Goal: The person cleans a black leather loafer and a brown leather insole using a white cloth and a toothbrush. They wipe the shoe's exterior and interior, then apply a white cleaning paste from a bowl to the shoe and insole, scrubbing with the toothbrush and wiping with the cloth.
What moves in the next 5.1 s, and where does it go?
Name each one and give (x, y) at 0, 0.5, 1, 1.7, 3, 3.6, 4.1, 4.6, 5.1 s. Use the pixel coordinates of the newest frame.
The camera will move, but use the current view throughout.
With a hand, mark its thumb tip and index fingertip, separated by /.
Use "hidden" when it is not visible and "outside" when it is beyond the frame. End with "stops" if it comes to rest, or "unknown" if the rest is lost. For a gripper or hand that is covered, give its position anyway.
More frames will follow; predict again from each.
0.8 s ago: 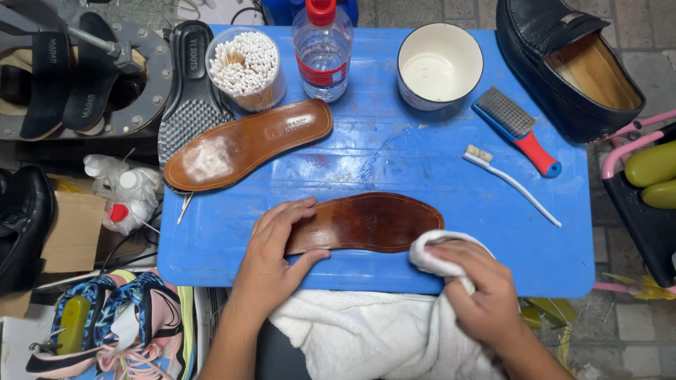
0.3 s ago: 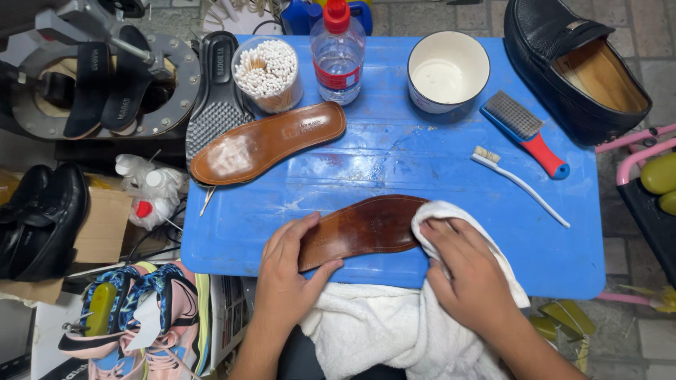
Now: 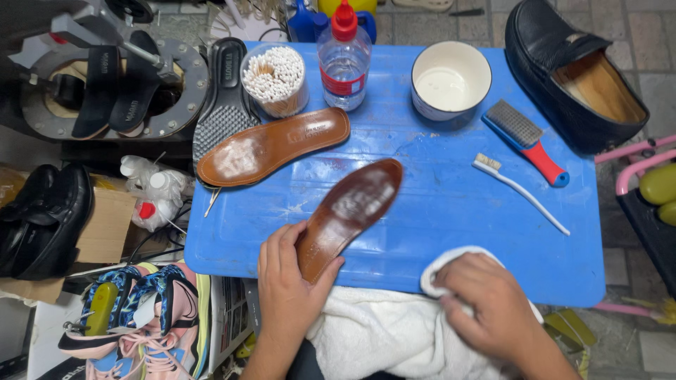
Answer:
dark brown leather insole: (346, 214) (385, 211) (394, 226) (358, 206) (357, 215) stops
white cloth: (407, 327) (408, 338) (427, 332) stops
white toothbrush: (523, 191) (523, 191) (523, 191) (519, 100) (431, 193) (410, 224) (427, 217) (425, 219) (400, 204)
left hand: (342, 259)/(304, 222) (357, 247)/(363, 218) (376, 225)/(411, 205) (371, 229)/(338, 178) (356, 215)/(345, 190) (343, 209)/(332, 198) (343, 205)/(332, 196) (340, 210)/(333, 198) (331, 213)/(336, 200)
right hand: (447, 301)/(440, 285) (442, 309)/(445, 296) (517, 208)/(527, 199) (519, 111)/(519, 99) (427, 212)/(424, 200) (414, 244)/(407, 226) (426, 244)/(418, 226) (434, 229)/(430, 217) (402, 222)/(397, 210)

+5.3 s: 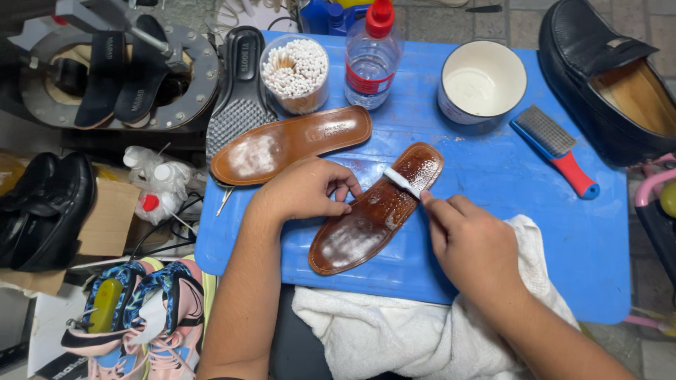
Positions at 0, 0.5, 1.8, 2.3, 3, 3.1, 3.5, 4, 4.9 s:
dark brown leather insole: (377, 211) (382, 209) (388, 206) stops
white toothbrush: (429, 199) (404, 225) (487, 141) (521, 92) (472, 173) (484, 159) (472, 179) (481, 195) (461, 181)
left hand: (344, 214)/(354, 197) (345, 218)/(343, 204) (345, 217)/(350, 195) (372, 178)/(350, 172) (367, 218)/(359, 191) stops
right hand: (424, 225)/(416, 208) (412, 238)/(401, 220) (490, 157)/(487, 141) (516, 96)/(515, 85) (480, 181)/(474, 169) (484, 174)/(476, 161) (480, 190)/(473, 176) (477, 213)/(472, 200) (456, 202)/(451, 189)

